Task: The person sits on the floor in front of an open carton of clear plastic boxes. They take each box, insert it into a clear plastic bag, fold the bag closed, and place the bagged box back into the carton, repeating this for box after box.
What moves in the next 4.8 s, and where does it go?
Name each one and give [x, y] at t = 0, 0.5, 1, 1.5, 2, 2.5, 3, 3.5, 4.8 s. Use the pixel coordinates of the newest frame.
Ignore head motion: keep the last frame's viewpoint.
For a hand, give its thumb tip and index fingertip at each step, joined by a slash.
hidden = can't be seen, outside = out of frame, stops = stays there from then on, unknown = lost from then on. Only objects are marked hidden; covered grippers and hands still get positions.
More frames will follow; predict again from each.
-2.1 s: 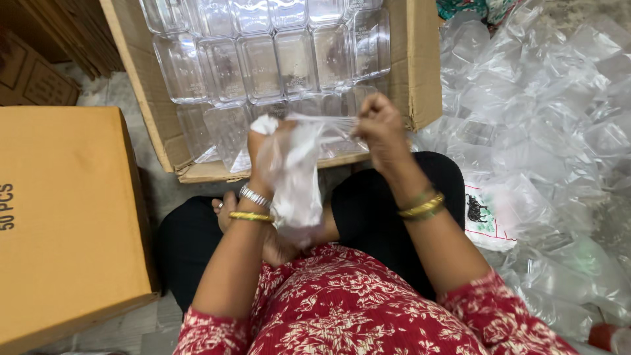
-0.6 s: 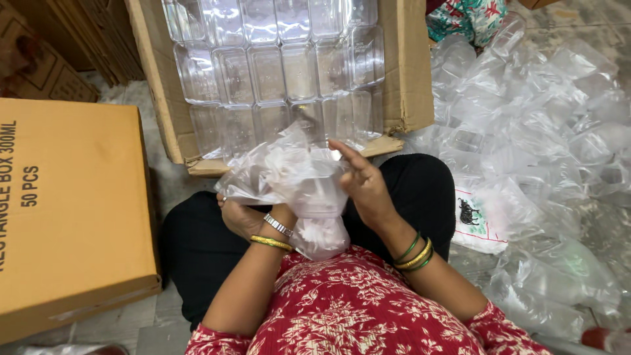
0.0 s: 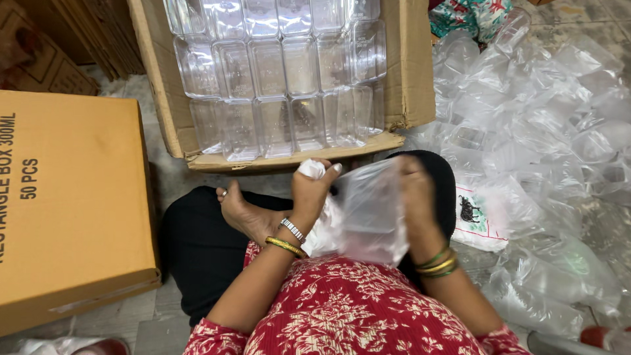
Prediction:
bunch of whitish plastic bags: [321, 219] [335, 211] [337, 214] [311, 221] [305, 221] [266, 173] [279, 179] [303, 208] [330, 210]
clear plastic bag: [370, 212] [555, 175] [534, 178] hidden hidden hidden hidden hidden hidden
clear rectangular plastic box: [372, 217] [555, 175] [534, 178] hidden hidden hidden hidden hidden hidden
clear plastic bag: hidden hidden hidden [330, 208] [326, 210] [284, 152] [301, 158] [316, 157] hidden
clear rectangular plastic box: [308, 123] [308, 123] [308, 123] [308, 123] [308, 123] [308, 123] [284, 126] [316, 160] hidden
left hand: [335, 166]/[328, 167] [340, 179]/[335, 162] [351, 174]/[338, 172] [324, 174]/[317, 171] [300, 166]/[302, 165] [267, 124]/[264, 125] [265, 117]/[262, 112] [286, 140]/[290, 145] [337, 159]/[324, 159]
right hand: [399, 168]/[395, 165] [593, 192]/[597, 189] [379, 178]/[380, 171] [349, 171]/[352, 166] [328, 151]/[327, 162] [294, 114]/[298, 94] [311, 115]/[302, 103] [334, 142]/[318, 130] [374, 165]/[372, 166]

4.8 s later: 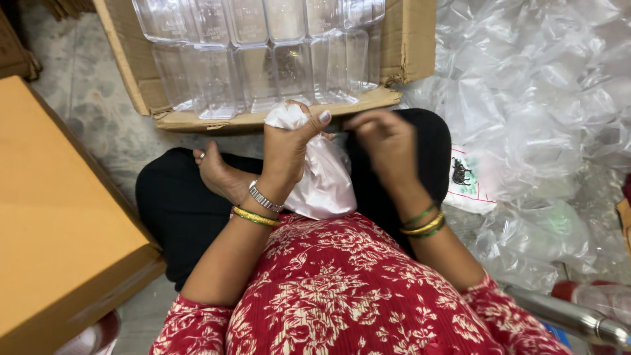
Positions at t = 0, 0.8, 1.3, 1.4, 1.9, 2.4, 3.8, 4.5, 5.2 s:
bunch of whitish plastic bags: [317, 173] [306, 178] [310, 183] [314, 185] [330, 185] [320, 136] [305, 167] [291, 182] [248, 193]
clear plastic bag: hidden [325, 157] [338, 159] [338, 164] [351, 163] [343, 84] [489, 111] hidden hidden
clear rectangular plastic box: [350, 64] [350, 64] [350, 64] [350, 64] [350, 64] [347, 80] [487, 109] hidden hidden
clear plastic bag: hidden hidden hidden hidden hidden hidden hidden [302, 158] [257, 158]
left hand: [324, 116]/[310, 116] [307, 123]/[296, 116] [318, 120]/[308, 115] [320, 120]/[309, 119] [332, 112]/[334, 118] [318, 61]/[316, 62] [305, 131]/[296, 102] [301, 127]/[284, 120] [232, 127]/[230, 126]
right hand: [365, 123]/[363, 125] [357, 109]/[361, 102] [363, 109]/[368, 91] [359, 114]/[363, 98] [382, 96]/[374, 107] [358, 44]/[357, 21] [555, 119]/[551, 113] [300, 126]/[309, 120] [276, 130]/[273, 119]

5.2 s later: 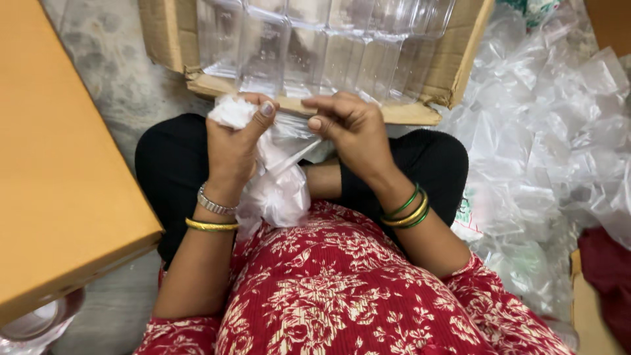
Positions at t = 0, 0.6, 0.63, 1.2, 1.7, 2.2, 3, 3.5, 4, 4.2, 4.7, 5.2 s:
bunch of whitish plastic bags: [271, 182] [255, 145] [254, 136] [246, 117] [286, 151] [296, 143] [226, 37] [220, 3] outside outside outside [215, 115]
clear plastic bag: [288, 148] [257, 70] [257, 65] [251, 45] [318, 64] [409, 153] hidden hidden hidden hidden hidden hidden
clear rectangular plastic box: hidden hidden hidden [271, 65] [321, 82] [405, 159] hidden hidden hidden hidden hidden hidden
row of clear plastic boxes: hidden hidden hidden hidden hidden hidden outside outside outside outside outside [320, 32]
left hand: [271, 109]/[267, 107] [241, 78]/[231, 61] [236, 64]/[222, 48] [240, 10]/[243, 15] [279, 59]/[282, 71] [304, 68]/[296, 79] outside outside outside outside outside [236, 27]/[194, 21]
right hand: [314, 123]/[314, 111] [314, 49]/[327, 37] [305, 48]/[318, 34] [290, 43]/[284, 16] [336, 87]/[324, 74] [451, 112]/[444, 115] outside outside outside outside outside [401, 53]/[463, 18]

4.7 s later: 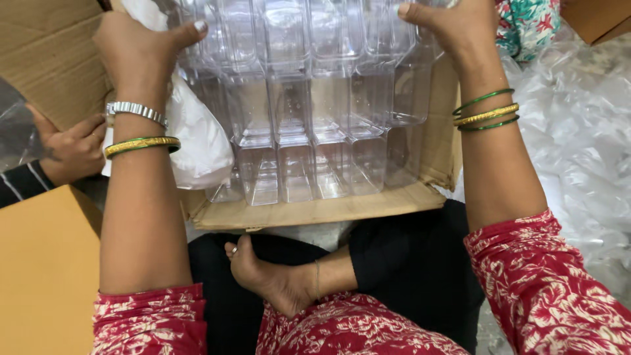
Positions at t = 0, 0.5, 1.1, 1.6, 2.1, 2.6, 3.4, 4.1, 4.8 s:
bunch of whitish plastic bags: [195, 133] [221, 233] [159, 263] [237, 285] [346, 295] [334, 303] [325, 309] [300, 226] [343, 283]
row of clear plastic boxes: [308, 35] [307, 136] [313, 168] [310, 176] [310, 176] [310, 176] [310, 176] [310, 176] hidden
clear plastic bag: hidden hidden hidden hidden hidden [343, 269] [347, 291] [324, 172] [356, 222]
clear rectangular plastic box: hidden hidden hidden hidden hidden hidden [343, 183] [335, 171] [371, 216]
left hand: [200, 28]/[152, 35] [229, 151]/[192, 156] [239, 184]/[198, 192] [252, 238]/[236, 219] [323, 248]/[319, 215] [332, 260]/[312, 230] [309, 241]/[319, 241] [300, 152]/[290, 140] [340, 200]/[346, 190]
right hand: [407, 13]/outside [393, 132]/[450, 88] [390, 171]/[434, 145] [384, 195]/[418, 166] [357, 251]/[363, 238] [357, 254]/[353, 232] [373, 218]/[363, 233] [359, 141]/[350, 123] [404, 195]/[382, 168]

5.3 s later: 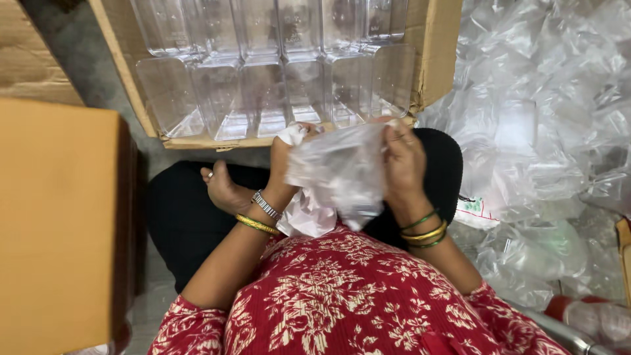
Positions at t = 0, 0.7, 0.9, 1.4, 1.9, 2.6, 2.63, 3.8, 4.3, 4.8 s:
bunch of whitish plastic bags: [308, 202] [309, 176] [305, 179] [250, 194] [264, 198] [236, 160] [238, 159] [305, 201] [303, 202] [294, 202]
clear plastic bag: [343, 170] [537, 117] hidden hidden hidden hidden hidden hidden hidden hidden
clear rectangular plastic box: [350, 173] [537, 117] hidden hidden hidden hidden hidden hidden hidden hidden
clear plastic bag: hidden hidden hidden [265, 168] [279, 192] [250, 105] [251, 104] [277, 146] [294, 111] [301, 118]
clear rectangular plastic box: hidden hidden hidden hidden [263, 99] [265, 103] [265, 103] [307, 136] [312, 125] [304, 123]
left hand: [321, 133]/[320, 130] [309, 139]/[299, 131] [300, 137]/[287, 133] [242, 144]/[234, 139] [243, 132]/[244, 133] [241, 92]/[230, 81] [242, 91]/[232, 83] [286, 116]/[290, 113] [287, 136]/[287, 131] [287, 132]/[286, 141]
right hand: [395, 127]/[379, 122] [570, 114]/[595, 111] [395, 113]/[395, 113] [282, 130]/[277, 119] [287, 133]/[285, 137] [281, 78]/[272, 61] [282, 79]/[271, 62] [331, 124]/[325, 91] [347, 120]/[327, 107] [343, 120]/[336, 109]

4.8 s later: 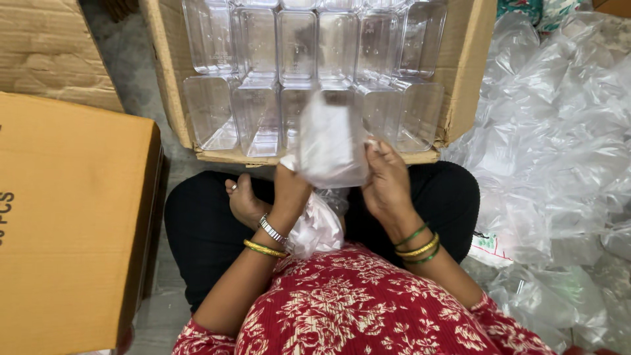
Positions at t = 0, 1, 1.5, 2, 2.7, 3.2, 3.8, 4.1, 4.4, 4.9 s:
bunch of whitish plastic bags: [315, 222] [344, 208] [326, 214] [349, 215] [345, 182] [343, 196] [336, 225] [349, 197] [340, 196] [345, 202]
clear plastic bag: hidden hidden [344, 192] [374, 201] [368, 142] [382, 173] [387, 197] [485, 171] [562, 146] [562, 153]
clear rectangular plastic box: hidden [377, 120] [377, 120] [377, 120] [374, 121] [371, 152] [382, 191] [484, 171] [562, 144] [562, 153]
left hand: [315, 153]/[314, 161] [339, 150]/[335, 149] [336, 158]/[327, 152] [349, 150]/[350, 155] [343, 114]/[343, 110] [341, 131]/[349, 122] [351, 154]/[351, 160] [349, 163]/[342, 135] [342, 157]/[339, 142] [352, 160]/[338, 151]
right hand: [372, 146]/[365, 135] [462, 136]/[465, 137] [367, 158]/[369, 151] [408, 138]/[399, 151] [390, 111]/[385, 94] [391, 133]/[393, 108] [396, 158]/[382, 147] [533, 157]/[529, 154] [598, 171]/[599, 163] [379, 164]/[381, 150]

